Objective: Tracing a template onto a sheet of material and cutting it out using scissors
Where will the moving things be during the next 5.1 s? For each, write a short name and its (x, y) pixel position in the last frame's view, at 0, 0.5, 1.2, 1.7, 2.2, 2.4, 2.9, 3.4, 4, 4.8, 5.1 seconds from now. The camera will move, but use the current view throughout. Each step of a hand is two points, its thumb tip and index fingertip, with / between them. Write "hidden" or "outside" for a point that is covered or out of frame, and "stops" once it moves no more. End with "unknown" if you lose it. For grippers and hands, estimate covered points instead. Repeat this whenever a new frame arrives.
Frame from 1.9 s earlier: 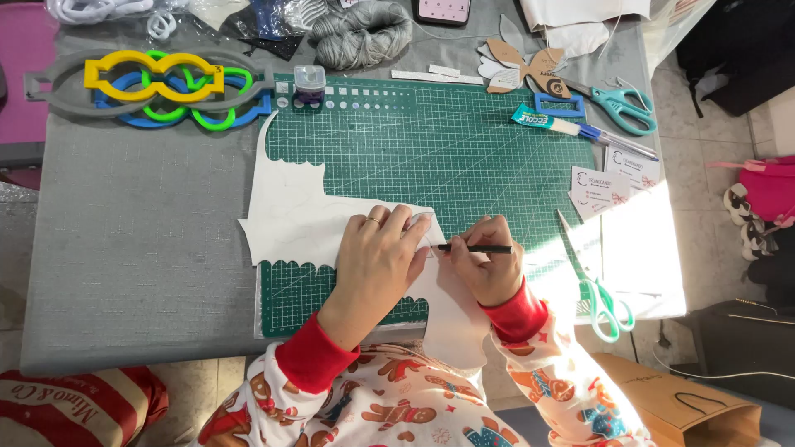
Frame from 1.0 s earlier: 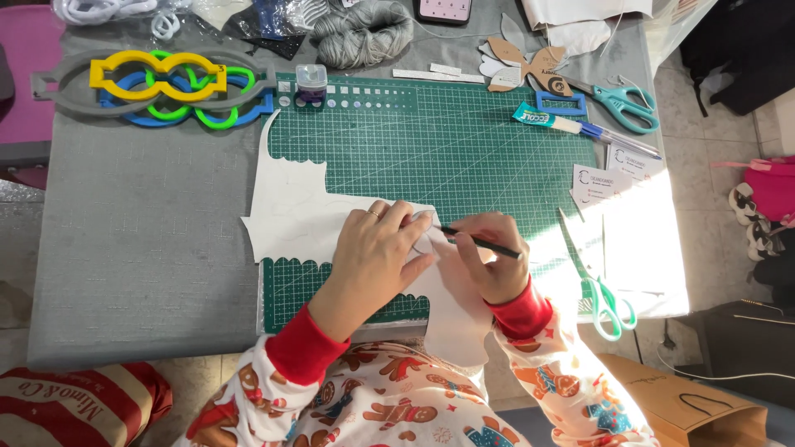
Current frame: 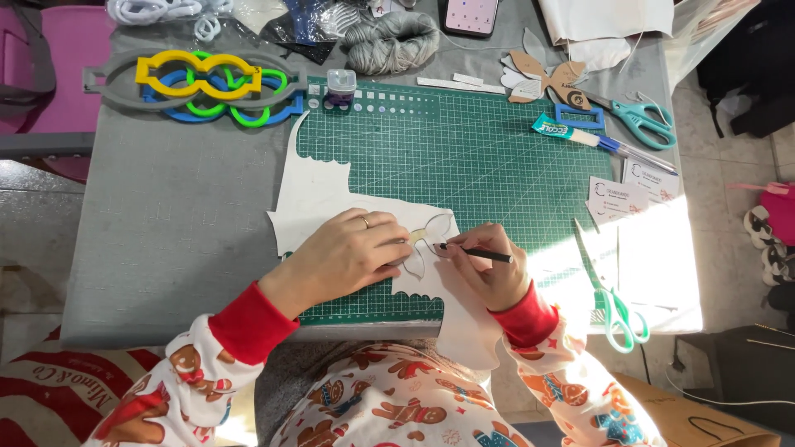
black pen: (475, 252) (481, 255) (474, 260) (482, 249) (505, 250) (498, 222) (457, 228) (456, 229) (463, 227) (482, 233) (487, 234)
white bow-shaped template: (419, 237) (417, 236) (423, 241) (426, 240) (426, 242) (426, 245) (420, 238) (418, 238) (421, 239) (434, 234) (436, 236)
left hand: (403, 273)/(403, 256) (395, 263)/(399, 253) (417, 265)/(427, 229) (419, 260)/(431, 236) (420, 260)/(431, 236) (417, 263)/(431, 232) (419, 269)/(429, 232) (417, 270)/(428, 232) (418, 269)/(431, 234) (413, 269)/(437, 251) (413, 268)/(437, 251)
right hand: (454, 247)/(471, 247) (458, 240)/(445, 234) (446, 249)/(438, 239) (449, 249)/(452, 228) (500, 253)/(474, 226) (477, 227)/(483, 218) (439, 233)/(454, 225) (439, 233)/(456, 227) (445, 229)/(461, 223) (463, 241)/(479, 230) (470, 241)/(484, 231)

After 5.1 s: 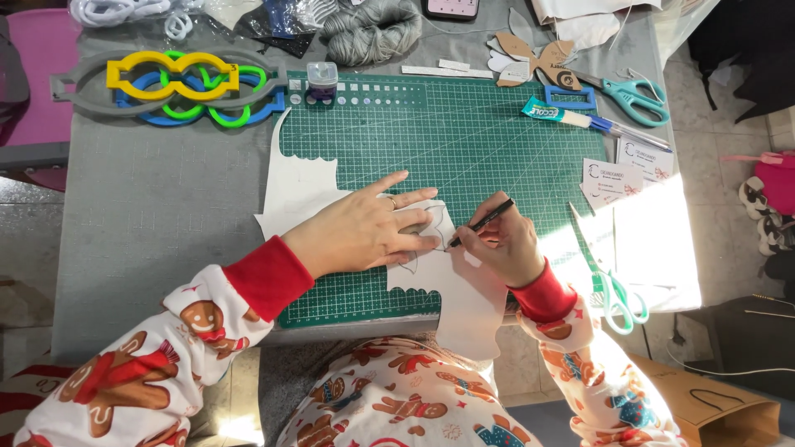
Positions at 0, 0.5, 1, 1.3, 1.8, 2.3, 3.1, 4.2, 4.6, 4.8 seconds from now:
black pen: (481, 223) (490, 223) (452, 234) (450, 238) (450, 245) (455, 252) (451, 263) (438, 252) (442, 249) (447, 248)
white bow-shaped template: (430, 228) (421, 230) (409, 228) stops
left hand: (408, 262)/(432, 244) (411, 260)/(414, 245) (391, 285)/(406, 258) (385, 287)/(408, 263) (374, 292)/(416, 267) (371, 292)/(414, 267) (371, 293)/(406, 269) (390, 253)/(394, 252) (387, 249)/(395, 253) (386, 246)/(393, 257)
right hand: (464, 231)/(478, 221) (466, 222)/(484, 215) (432, 231)/(450, 229) (425, 233)/(445, 233) (426, 239)/(444, 242) (431, 245)/(448, 250) (426, 260)/(443, 264) (416, 249)/(433, 251) (421, 250)/(438, 251) (425, 248)/(443, 249)

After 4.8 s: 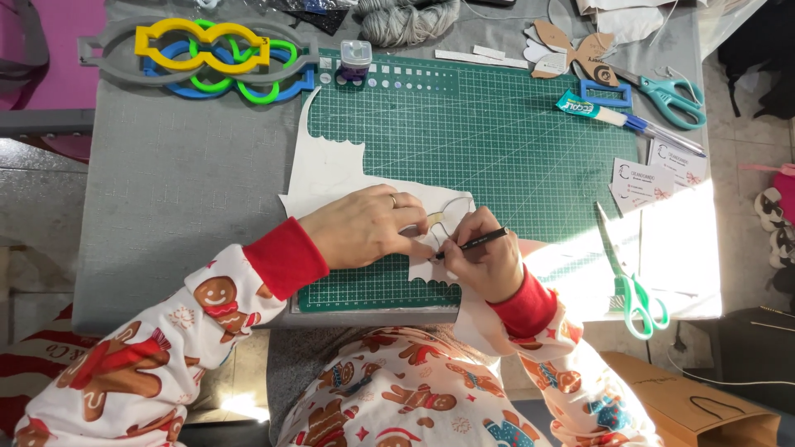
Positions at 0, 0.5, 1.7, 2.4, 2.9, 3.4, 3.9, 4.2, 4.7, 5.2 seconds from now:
black pen: (472, 243) (474, 243) (462, 239) (460, 241) (456, 241) (452, 246) (448, 246) (447, 246) (442, 250) (513, 223)
left hand: (411, 237)/(417, 249) (410, 240)/(415, 252) (410, 246)/(427, 236) (412, 244)/(415, 243) stops
right hand: (449, 242)/(468, 243) (452, 247)/(467, 247) (436, 234)/(454, 236) (439, 234)/(455, 239) (428, 238)/(446, 240) (424, 240)/(443, 242) (419, 242)/(438, 242) (417, 243)/(438, 244) (409, 246)/(428, 247) (496, 210)/(515, 213)

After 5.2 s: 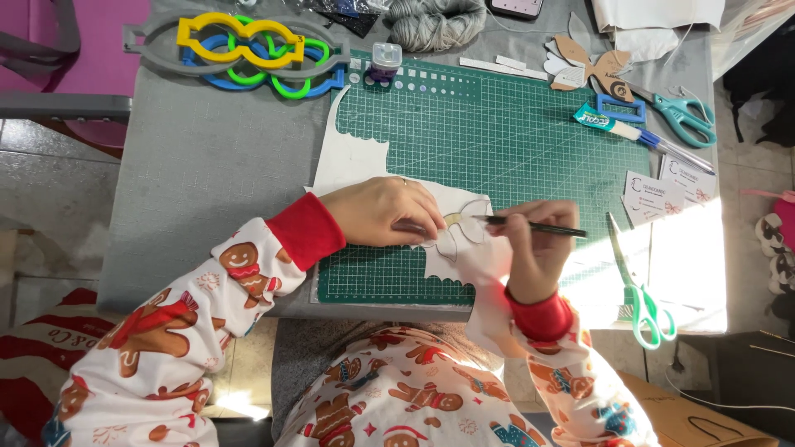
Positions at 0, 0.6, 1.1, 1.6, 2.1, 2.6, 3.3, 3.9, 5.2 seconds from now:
black pen: (532, 226) (601, 302) (606, 302) (471, 239) (457, 243) (461, 242) (537, 277) (528, 280) (626, 255)
white bow-shaped template: (455, 220) (451, 223) (416, 99) (415, 143) (405, 138) (404, 140) (453, 198) (476, 247) (613, 208)
left hand: (426, 242)/(435, 241) (432, 246)/(420, 223) (418, 136)/(410, 148) (416, 177)/(409, 184) (410, 173)/(404, 181) (409, 174)/(404, 183) (428, 234)/(421, 232) (424, 254)/(433, 232) (265, 62)/(284, 91)
right hand: (516, 213)/(533, 217) (580, 280)/(597, 280) (575, 280)/(606, 286) (449, 232)/(463, 235) (425, 241)/(443, 241) (431, 240)/(448, 243) (532, 244)/(513, 225) (486, 251)/(501, 221) (617, 215)/(641, 207)

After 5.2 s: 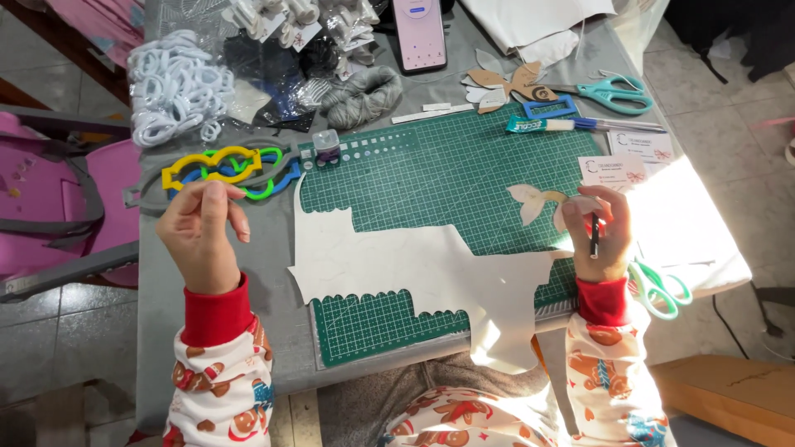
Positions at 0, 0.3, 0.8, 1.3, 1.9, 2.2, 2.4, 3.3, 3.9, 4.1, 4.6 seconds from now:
black pen: (594, 235) (590, 234) (585, 235) (615, 233) (634, 76) (630, 81) (645, 77) hidden hidden hidden (493, 158)
white bow-shaped template: (553, 199) (547, 198) (544, 199) (560, 200) (585, 85) (578, 90) (566, 97) stops
handwritten paper note: (677, 226) (677, 226) (677, 226) (677, 226) hidden hidden hidden (678, 223) (632, 128) (456, 163) (411, 170)
left hand: (218, 184)/(242, 198) (220, 179)/(244, 196) (230, 178)/(250, 194) (290, 196)/(290, 201) (292, 189)/(294, 196) (296, 191)/(294, 200) (296, 192)/(293, 201) (310, 202)/(304, 207) (378, 211)/(376, 194) (389, 207)/(379, 168) (375, 198)/(374, 190)
right hand: (569, 201)/(589, 187) (566, 208)/(579, 193) (559, 208)/(573, 193) (573, 200)/(592, 181) (602, 80)/(608, 68) (594, 84)/(603, 74) (626, 65)/(617, 63) (684, 222)/(724, 220) (703, 137)/(728, 125) (501, 156)/(505, 127) (467, 152)/(467, 130)

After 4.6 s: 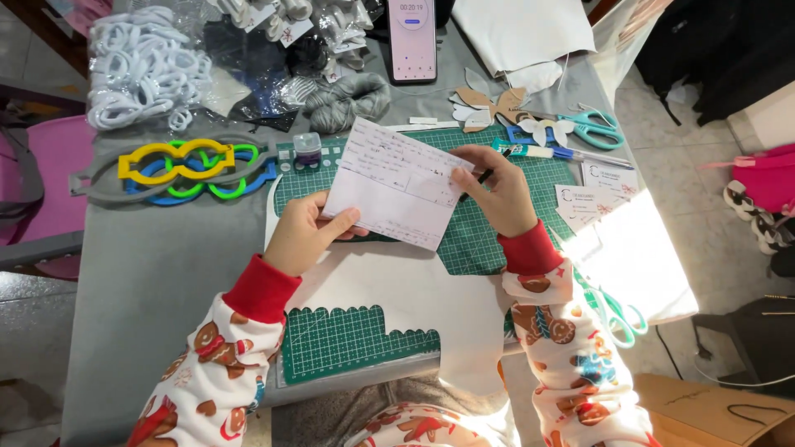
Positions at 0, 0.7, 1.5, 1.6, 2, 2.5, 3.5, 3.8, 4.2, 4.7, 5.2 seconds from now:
black pen: (479, 181) (471, 198) (461, 217) stops
handwritten paper note: (397, 185) (404, 231) (382, 182) (381, 183) (384, 186) (384, 188) (383, 188) (384, 188) (383, 188) (305, 218) (125, 283)
left hand: (359, 211)/(357, 202) (354, 210)/(356, 179) (330, 188)/(321, 158) (331, 188)/(322, 158) (333, 190)/(325, 161) (333, 191)/(325, 162) (333, 190)/(324, 161) (332, 189)/(323, 160) (333, 190)/(325, 161) (239, 204)/(226, 169) (76, 250)/(55, 226)
right hand: (455, 172)/(456, 151) (436, 199)/(435, 193) (430, 191)/(439, 156) (433, 191)/(442, 160) (438, 181)/(435, 171) (435, 185)/(431, 180) (435, 184)/(432, 180) (435, 184)/(432, 181) (434, 184)/(431, 179) (444, 171)/(431, 182) (444, 176)/(433, 185)

